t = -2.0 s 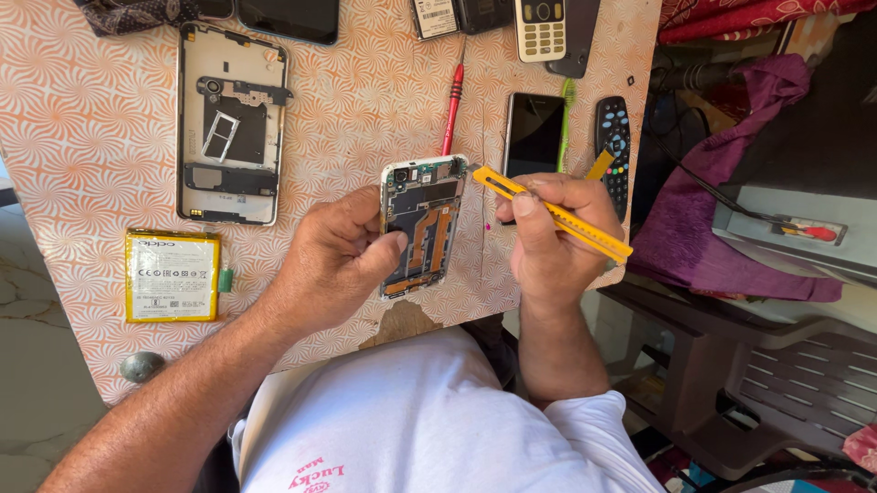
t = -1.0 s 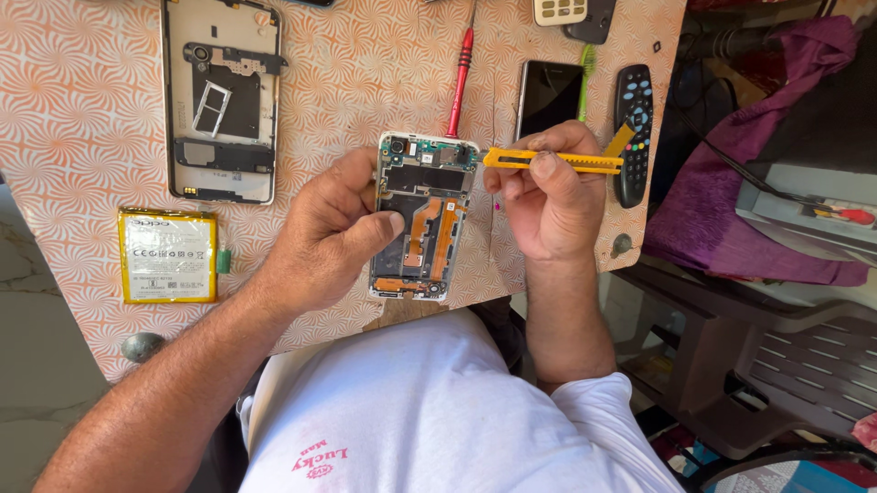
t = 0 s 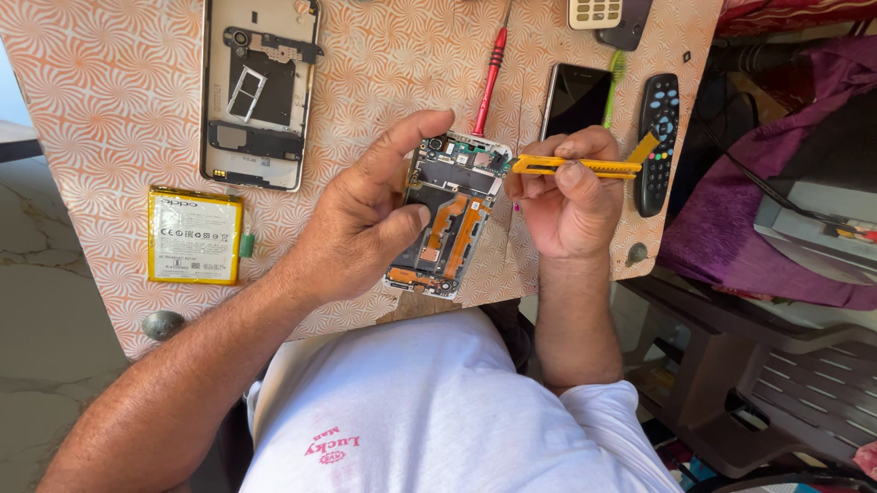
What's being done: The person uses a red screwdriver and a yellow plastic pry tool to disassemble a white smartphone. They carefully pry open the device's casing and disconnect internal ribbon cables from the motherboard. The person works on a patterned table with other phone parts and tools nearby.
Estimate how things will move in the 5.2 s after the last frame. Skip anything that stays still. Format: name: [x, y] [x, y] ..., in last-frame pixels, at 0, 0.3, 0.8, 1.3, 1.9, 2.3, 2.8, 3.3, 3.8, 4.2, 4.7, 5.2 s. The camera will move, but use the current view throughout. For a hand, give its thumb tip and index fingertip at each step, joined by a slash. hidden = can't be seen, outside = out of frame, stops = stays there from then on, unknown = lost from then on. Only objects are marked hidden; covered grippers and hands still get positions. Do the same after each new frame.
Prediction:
opened white smartphone: [448, 215] [448, 216] [444, 216] [443, 216] [437, 215] [439, 215] [433, 214] [448, 206] [447, 210] [445, 212] [445, 209] [469, 213]
yellow utility knife: [575, 167] [577, 163] [562, 170] [564, 181] [561, 170] [558, 158] [553, 166] [567, 194] [567, 191] [569, 182] [568, 192] [575, 277]
left hand: [416, 219]/[441, 114] [418, 219]/[443, 120] [415, 219]/[445, 121] [416, 221]/[439, 115] [410, 218]/[430, 110] [412, 219]/[432, 108] [411, 217]/[430, 103] [411, 218]/[442, 142] [414, 219]/[446, 157] [414, 216]/[443, 159] [420, 216]/[449, 166] [424, 222]/[446, 181]
right hand: [569, 169]/[571, 153] [573, 144]/[574, 126] [504, 191]/[546, 155] [499, 189]/[542, 166] [505, 182]/[544, 159] [502, 166]/[538, 142] [497, 176]/[530, 153] [502, 208]/[546, 190] [506, 200]/[548, 184] [511, 191]/[551, 170] [506, 205]/[547, 182] [503, 261]/[553, 279]

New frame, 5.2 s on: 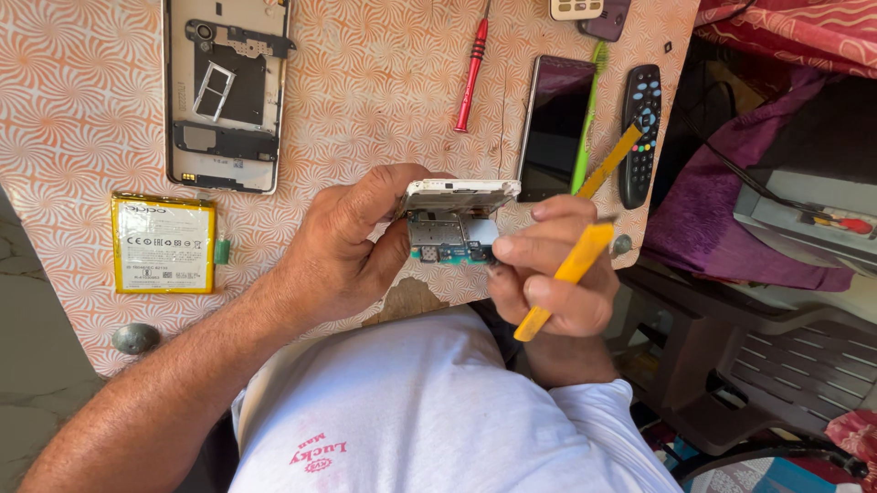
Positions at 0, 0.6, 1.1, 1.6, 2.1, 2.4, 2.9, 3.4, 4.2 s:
opened white smartphone: [455, 216] [454, 213] [446, 215] [451, 216] [450, 225] [439, 229] [431, 241] stops
yellow utility knife: [565, 281] [558, 299] [554, 307] [544, 302] [538, 293] [564, 232] [565, 199] [567, 196] [557, 178]
left hand: [409, 226]/[430, 185] [404, 218]/[427, 185] [413, 226]/[426, 193] [401, 223]/[426, 186] [411, 232]/[429, 183] [403, 242]/[438, 174] [416, 243]/[443, 156] [415, 239]/[448, 162] [411, 234]/[437, 158]
right hand: [491, 265]/[543, 283] [484, 275]/[528, 299] [479, 282]/[522, 311] [474, 276]/[510, 304] [471, 276]/[511, 294] [496, 228]/[543, 218] [501, 203]/[555, 185] [500, 204]/[555, 183] [494, 192]/[544, 164]

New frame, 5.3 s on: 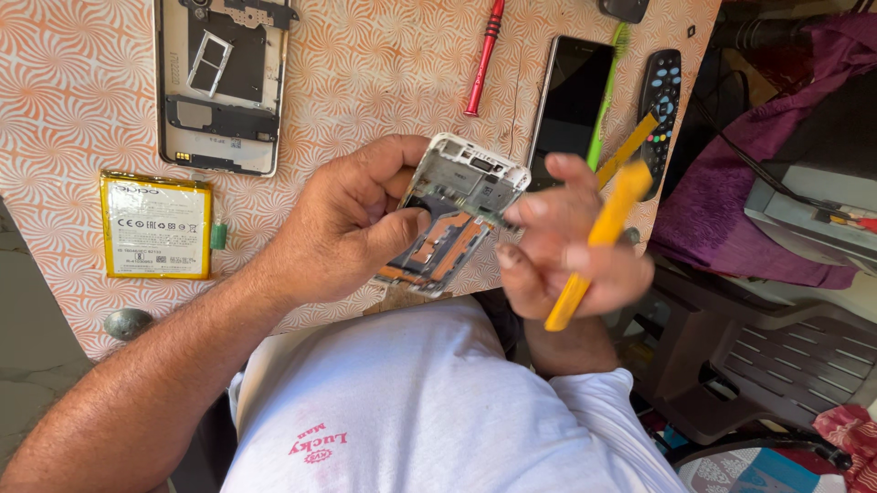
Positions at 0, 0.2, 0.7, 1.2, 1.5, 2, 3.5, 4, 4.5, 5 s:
yellow utility knife: [598, 245] [595, 275] [573, 290] [574, 289] [568, 280] [563, 275] [588, 174] [576, 177] [567, 180] [565, 177]
left hand: [413, 223]/[448, 162] [419, 219]/[449, 160] [421, 218]/[451, 174] [424, 217]/[451, 167] [401, 236]/[453, 161] [416, 231]/[453, 170] [414, 234]/[456, 168] [406, 229]/[444, 169] stops
right hand: [509, 247]/[582, 244] [500, 246]/[574, 275] [491, 268]/[547, 293] [490, 268]/[547, 293] [489, 260]/[544, 283] [487, 250]/[540, 276] [539, 208]/[583, 159] [522, 212]/[569, 165] [516, 208]/[557, 168] [516, 205]/[559, 163]

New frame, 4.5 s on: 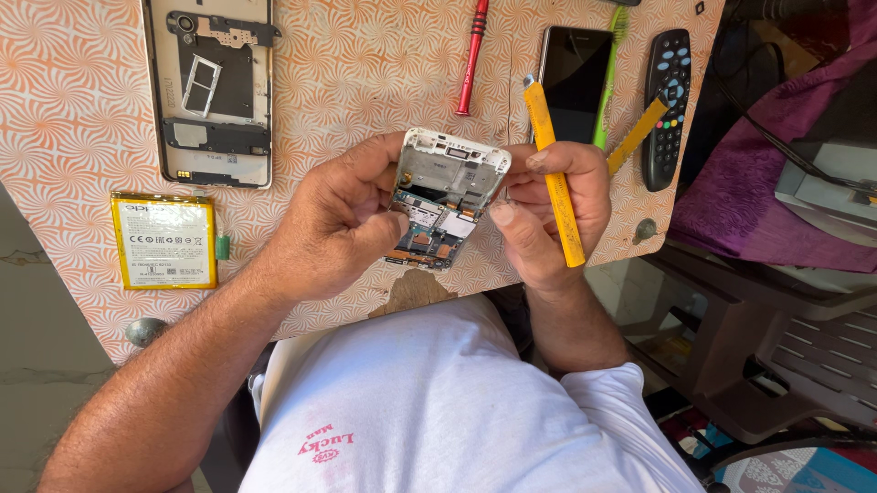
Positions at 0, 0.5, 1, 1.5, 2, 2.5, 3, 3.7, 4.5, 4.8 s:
opened white smartphone: [443, 200] [442, 200] [433, 204] [429, 209] [427, 210] [425, 209] [413, 231] [400, 251] [393, 266] [373, 272]
yellow utility knife: [554, 173] [552, 170] [521, 226] [556, 180] [553, 164] [553, 162] [556, 178] [542, 194] [528, 225] [504, 233]
left hand: [394, 224]/[435, 148] [397, 225]/[436, 146] [396, 219]/[431, 145] [402, 224]/[437, 149] [400, 218]/[435, 143] [400, 218]/[436, 150] [386, 221]/[440, 158] [391, 221]/[439, 188] [384, 221]/[441, 188] [379, 222]/[436, 197]
right hand: [504, 205]/[543, 162] [504, 201]/[545, 156] [439, 262]/[494, 226] [499, 180]/[535, 170] [498, 172]/[538, 153] [498, 178]/[539, 157] [506, 195]/[537, 174] [476, 209]/[515, 194] [452, 272]/[501, 227] [429, 264]/[478, 232]

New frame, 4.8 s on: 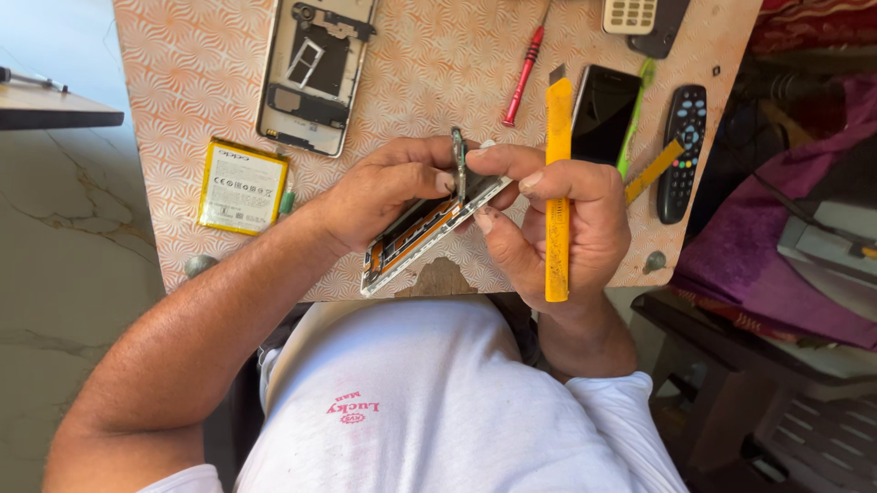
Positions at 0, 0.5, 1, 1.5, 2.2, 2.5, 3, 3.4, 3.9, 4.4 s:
opened white smartphone: [432, 222] [427, 220] [422, 219] [424, 223] [465, 205] [509, 208] [518, 209] [511, 203] [502, 205] [500, 203]
yellow utility knife: [558, 188] [553, 183] [544, 197] [544, 210] [576, 185] [597, 160] [572, 129] [555, 120] [539, 125] [537, 123]
left hand: [442, 182]/[488, 176] [444, 178]/[483, 178] [441, 182]/[490, 176] [440, 186]/[492, 164] [443, 192]/[480, 131] [447, 245]/[505, 142] [485, 230]/[510, 153] [485, 205]/[500, 155] [478, 177]/[493, 165] [474, 171]/[489, 167]
right hand: [486, 213]/[537, 182] [475, 214]/[533, 178] [456, 232]/[522, 193] [454, 237]/[522, 205] [511, 201]/[566, 175] [555, 177]/[596, 148] [551, 152]/[573, 129] [535, 148]/[556, 120] [522, 147]/[541, 121] [521, 146]/[540, 114]

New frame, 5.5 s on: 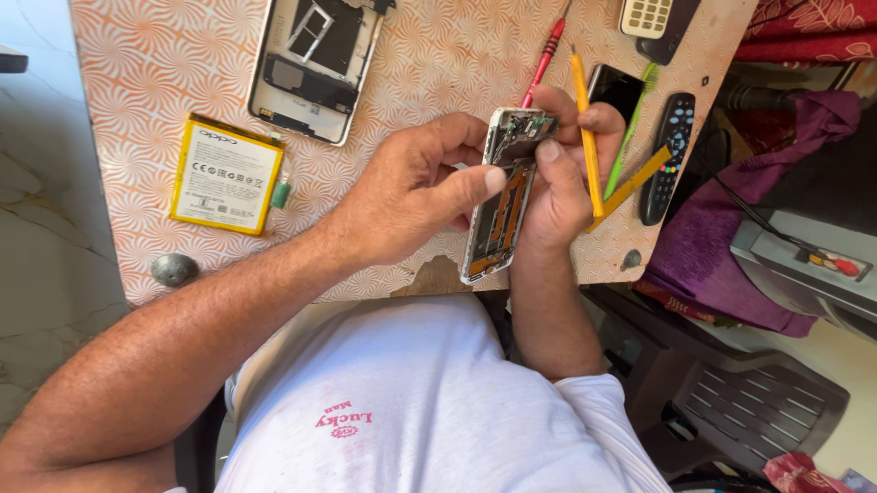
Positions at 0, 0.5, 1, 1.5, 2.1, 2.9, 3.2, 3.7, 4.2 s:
opened white smartphone: [504, 194] [497, 196] [470, 203] [457, 206] [452, 205] stops
yellow utility knife: [588, 134] [590, 149] [589, 180] [577, 178] [574, 177] [569, 177] [580, 176] [550, 170] [548, 203]
left hand: [497, 176]/[503, 155] [489, 178]/[502, 150] [460, 147]/[491, 135] [455, 149]/[489, 138] [456, 148]/[491, 137] [459, 150]/[494, 140] [460, 152]/[490, 148] [467, 150]/[502, 136] [472, 135]/[506, 121]
right hand: [548, 147]/[587, 118] [540, 162]/[584, 137] [514, 215]/[573, 175] [498, 205]/[563, 168] [492, 204]/[561, 161] [493, 201]/[562, 160] [518, 182]/[572, 157] [513, 159]/[531, 151] [483, 228]/[527, 187]

